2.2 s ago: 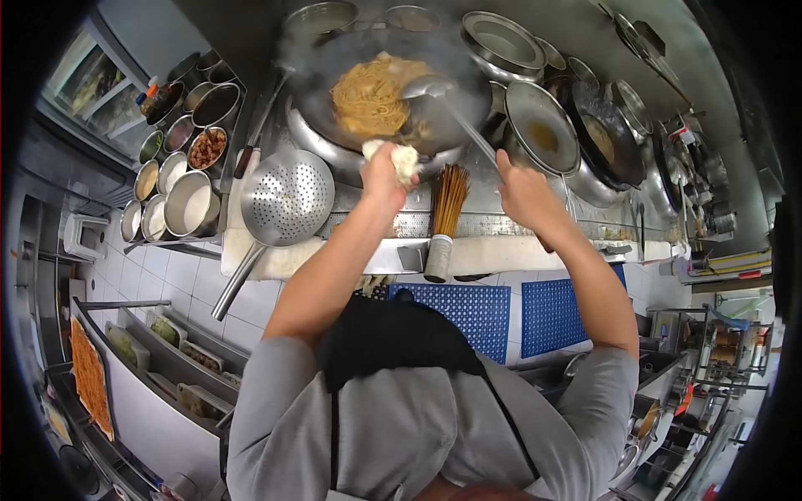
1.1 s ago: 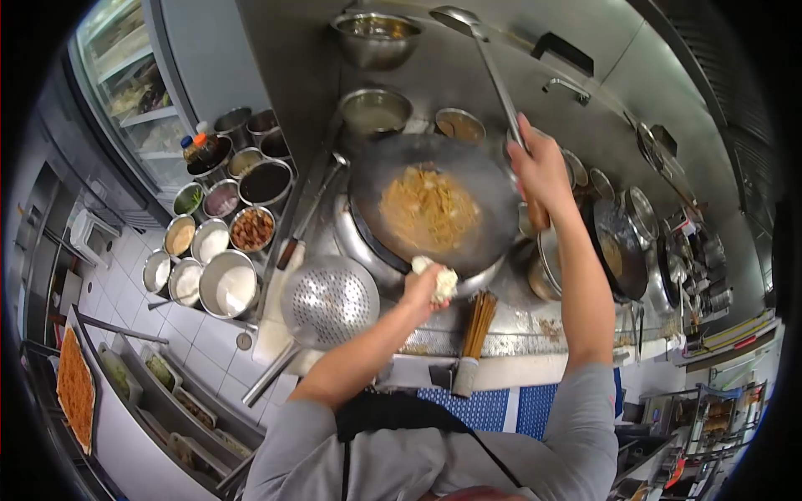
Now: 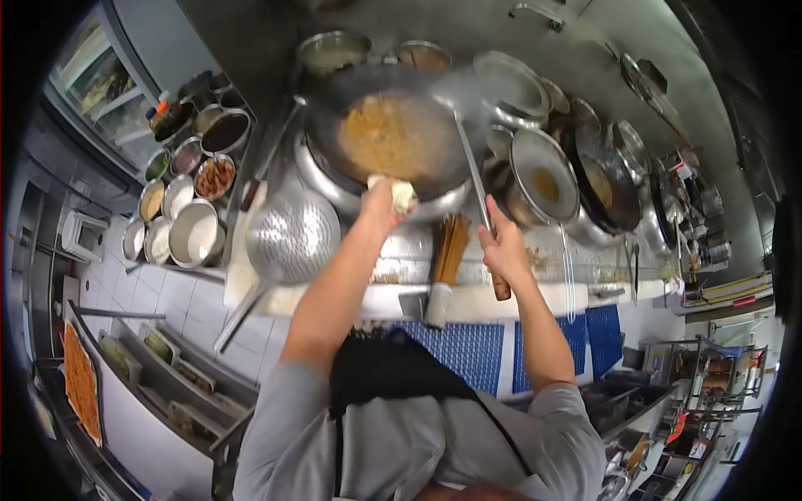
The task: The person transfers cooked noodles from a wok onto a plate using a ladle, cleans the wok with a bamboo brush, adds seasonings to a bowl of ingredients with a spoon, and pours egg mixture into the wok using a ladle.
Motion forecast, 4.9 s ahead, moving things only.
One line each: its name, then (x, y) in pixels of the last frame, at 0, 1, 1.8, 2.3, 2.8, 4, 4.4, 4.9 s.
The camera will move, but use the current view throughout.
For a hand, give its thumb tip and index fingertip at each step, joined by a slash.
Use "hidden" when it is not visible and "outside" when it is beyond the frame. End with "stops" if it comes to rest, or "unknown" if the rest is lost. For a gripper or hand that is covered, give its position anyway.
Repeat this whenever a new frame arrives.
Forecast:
black wok: (391, 129) (395, 144) (397, 141) (391, 169) (392, 137) (392, 144) (393, 132) (390, 132)
steel ladle with wooden handle: (476, 175) (477, 197) (455, 235) (470, 213) (482, 204) (444, 214) (449, 204) (454, 208)
white folded cloth: (397, 193) (394, 206) (391, 205) (382, 256) (385, 198) (392, 205) (385, 194) (386, 196)
stir-fried noodles: (388, 135) (380, 142) (385, 150) (400, 110) (379, 143) (379, 164) (377, 153) (379, 139)
left hand: (396, 172)/(400, 176) (391, 193)/(394, 193) (380, 189)/(392, 192) (372, 236)/(381, 236) (385, 183)/(388, 184) (391, 189)/(396, 191) (382, 179)/(386, 182) (388, 179)/(392, 188)
right hand: (484, 229)/(490, 198) (495, 246)/(495, 212) (479, 283)/(476, 246) (492, 273)/(493, 230) (494, 272)/(502, 234) (463, 264)/(464, 228) (457, 256)/(465, 218) (464, 258)/(469, 224)

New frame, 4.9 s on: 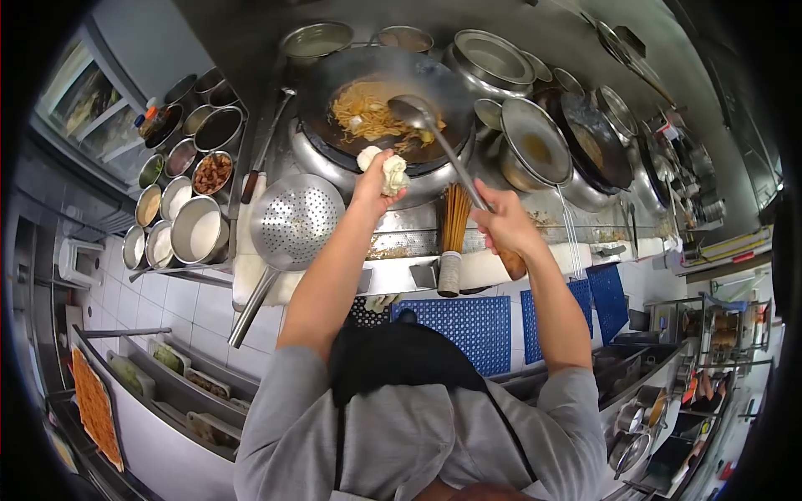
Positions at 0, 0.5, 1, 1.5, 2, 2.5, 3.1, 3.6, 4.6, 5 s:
black wok: (386, 106) (388, 112) (394, 127) (398, 118) (398, 124) (397, 119) (390, 109) (391, 111) (397, 131) (387, 111)
steel ladle with wooden handle: (459, 169) (482, 203) (481, 159) (451, 188) (492, 177) (486, 163) (441, 198) (470, 186) (465, 152) (490, 155)
white folded cloth: (388, 168) (399, 166) (409, 191) (401, 179) (406, 190) (401, 182) (384, 166) (389, 168) (397, 222) (387, 163)
stir-fried noodles: (380, 110) (389, 121) (384, 121) (398, 121) (393, 111) (383, 119) (377, 114) (369, 126) (395, 86) (393, 122)
left hand: (389, 151)/(393, 160) (393, 148)/(397, 152) (405, 173)/(409, 173) (396, 162)/(401, 164) (401, 172)/(407, 172) (395, 163)/(400, 166) (382, 151)/(391, 158) (383, 156)/(387, 156) (392, 209)/(396, 206) (379, 151)/(393, 154)
right hand: (474, 215)/(474, 184) (520, 257)/(507, 218) (503, 185)/(495, 155) (483, 229)/(471, 200) (517, 214)/(510, 186) (502, 208)/(502, 169) (452, 259)/(460, 226) (497, 226)/(489, 191) (481, 189)/(477, 153) (509, 219)/(512, 177)

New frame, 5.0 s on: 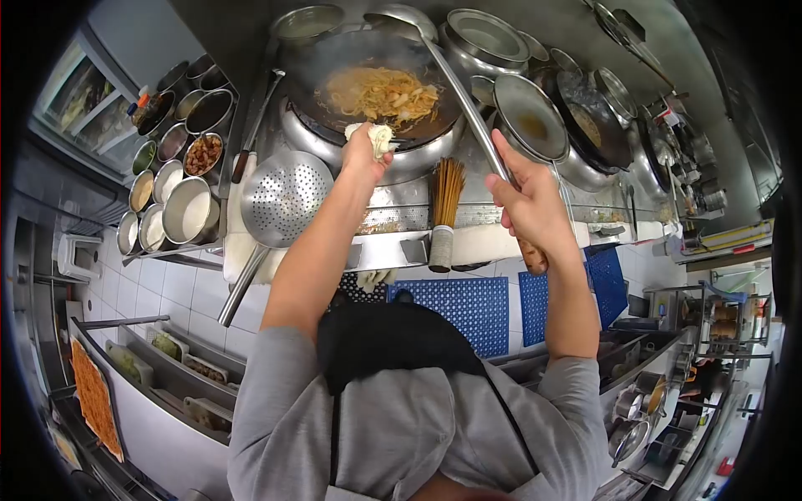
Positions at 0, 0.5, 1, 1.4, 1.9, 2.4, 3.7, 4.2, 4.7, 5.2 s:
steel ladle with wooden handle: (474, 119) (477, 147) (455, 128) (437, 162) (455, 116) (473, 136) (416, 125) (464, 157) (464, 176) (435, 113)
white folded cloth: (375, 137) (374, 138) (377, 155) (371, 147) (369, 147) (368, 138) (375, 187) (369, 154) (372, 149) (380, 141)
stir-fried noodles: (380, 95) (366, 80) (370, 80) (367, 92) (383, 84) (370, 84) (387, 62) (377, 94) (385, 102) (369, 101)
left hand: (366, 125)/(380, 127) (367, 123)/(378, 128) (373, 142)/(378, 143) (365, 127)/(376, 130) (362, 134)/(372, 137) (361, 122)/(373, 128) (372, 171)/(378, 171) (363, 140)/(369, 141) (369, 128)/(379, 131) (376, 127)/(384, 129)
right hand: (494, 183)/(498, 142) (503, 207)/(503, 174) (480, 171)/(476, 136) (481, 210)/(466, 174) (487, 180)/(484, 140) (502, 197)/(502, 161) (435, 168)/(431, 134) (493, 195)/(483, 162) (502, 225)/(490, 190) (457, 156)/(456, 123)

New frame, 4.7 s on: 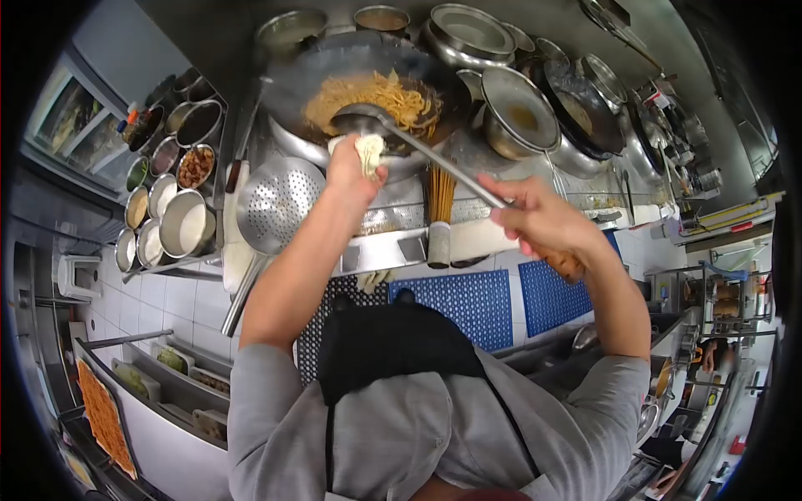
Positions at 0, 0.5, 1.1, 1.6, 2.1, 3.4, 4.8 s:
black wok: (367, 93) (368, 90) (364, 87) (362, 102) (364, 97) (380, 86) (389, 105)
steel ladle with wooden handle: (456, 172) (425, 111) (434, 138) (439, 130) (442, 134) (517, 144) (445, 192)
white folded cloth: (363, 150) (371, 142) (372, 141) (380, 197) (371, 187) (361, 196) (340, 195)
stir-fried noodles: (372, 103) (357, 102) (374, 96) (364, 54) (365, 76) (377, 68) (386, 121)
left hand: (359, 130)/(369, 132) (366, 128)/(374, 130) (368, 124)/(378, 127) (377, 178)/(380, 176) (363, 174)/(367, 173) (370, 191)/(363, 181) (352, 179)/(352, 188)
right hand: (497, 219)/(483, 184) (448, 152)/(445, 119) (465, 188)/(456, 147) (455, 170)/(453, 133) (469, 174)/(461, 138) (533, 176)/(533, 157) (464, 263)/(461, 271)

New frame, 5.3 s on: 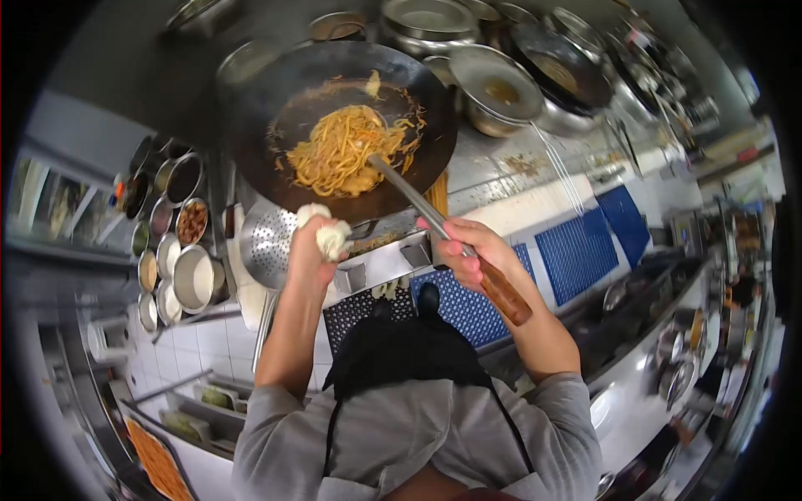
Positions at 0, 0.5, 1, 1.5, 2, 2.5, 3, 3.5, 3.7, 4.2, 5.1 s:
black wok: (343, 132) (625, 221) (650, 343) (666, 367) (682, 350) (683, 360) (686, 364) (687, 373) (686, 372) stops
steel ladle with wooden handle: (426, 210) (584, 331) (605, 409) (624, 455) (584, 448) (570, 443) (586, 430) (632, 385) (602, 425) (627, 403) (581, 445)
white folded cloth: (325, 230) (524, 246) (604, 309) (634, 330) (650, 311) (655, 321) (658, 330) (660, 342) (660, 338) (661, 342) (659, 334)
stir-fried noodles: (347, 152) (609, 226) (662, 364) (683, 393) (675, 381) (644, 390) (661, 380) (666, 398) (663, 399) (659, 408) (656, 407)
left hand: (329, 216)/(327, 215) (538, 240)/(538, 234) (612, 311)/(610, 311) (638, 335)/(638, 335) (654, 318)/(653, 316) (660, 328)/(659, 327) (663, 337)/(663, 335) (664, 348)/(664, 346) (665, 345)/(664, 344) (666, 348)/(666, 346) (664, 341)/(664, 338)
right hand: (445, 224)/(422, 223) (611, 375)/(605, 363) (621, 422)/(621, 408) (628, 470)/(630, 453) (590, 449)/(587, 447) (563, 439)/(567, 452) (573, 424)/(583, 437) (616, 399)/(624, 404) (578, 448)/(598, 448) (610, 414)/(622, 419) (559, 460)/(579, 465)

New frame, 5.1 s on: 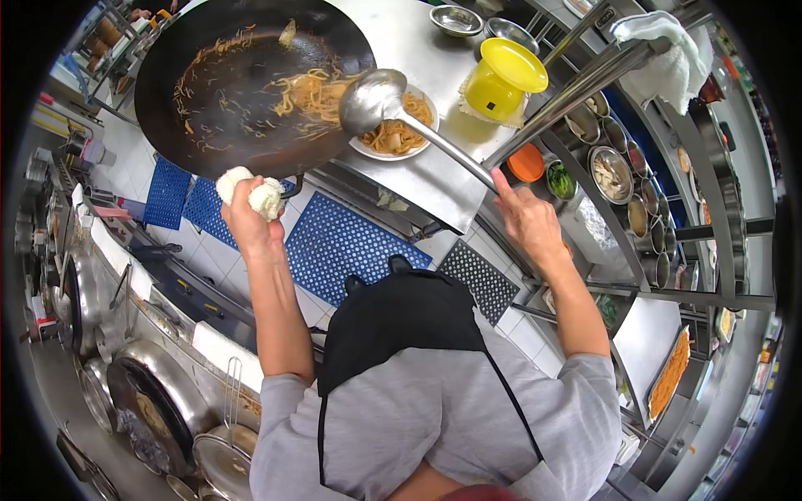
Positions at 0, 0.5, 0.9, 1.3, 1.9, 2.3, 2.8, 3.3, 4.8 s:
black wok: (254, 88) (249, 86) (262, 84) (259, 83) (262, 82) (253, 82) (251, 83) (246, 87) (178, 260)
steel ladle with wooden handle: (454, 154) (437, 141) (374, 69) (423, 145) (433, 125) (453, 151) (400, 141) (493, 158) (462, 143)
white folded cloth: (254, 193) (258, 186) (272, 201) (264, 189) (263, 192) (255, 180) (251, 182) (239, 184) (238, 407)
stir-fried noodles: (357, 113) (378, 117) (356, 103) (384, 118) (387, 119) stops
left hand: (255, 176)/(251, 174) (257, 170)/(254, 169) (273, 185)/(266, 180) (263, 172)/(259, 169) (262, 175)/(259, 174) (255, 163)/(252, 162) (250, 167)/(246, 164) (238, 167)/(235, 167) (218, 402)/(217, 390)
right hand: (500, 204)/(495, 171) (470, 192)/(472, 160) (400, 114)/(403, 88) (457, 196)/(456, 165) (463, 173)/(462, 140) (489, 206)/(489, 174) (440, 184)/(434, 155) (524, 215)/(527, 182) (485, 201)/(476, 187)

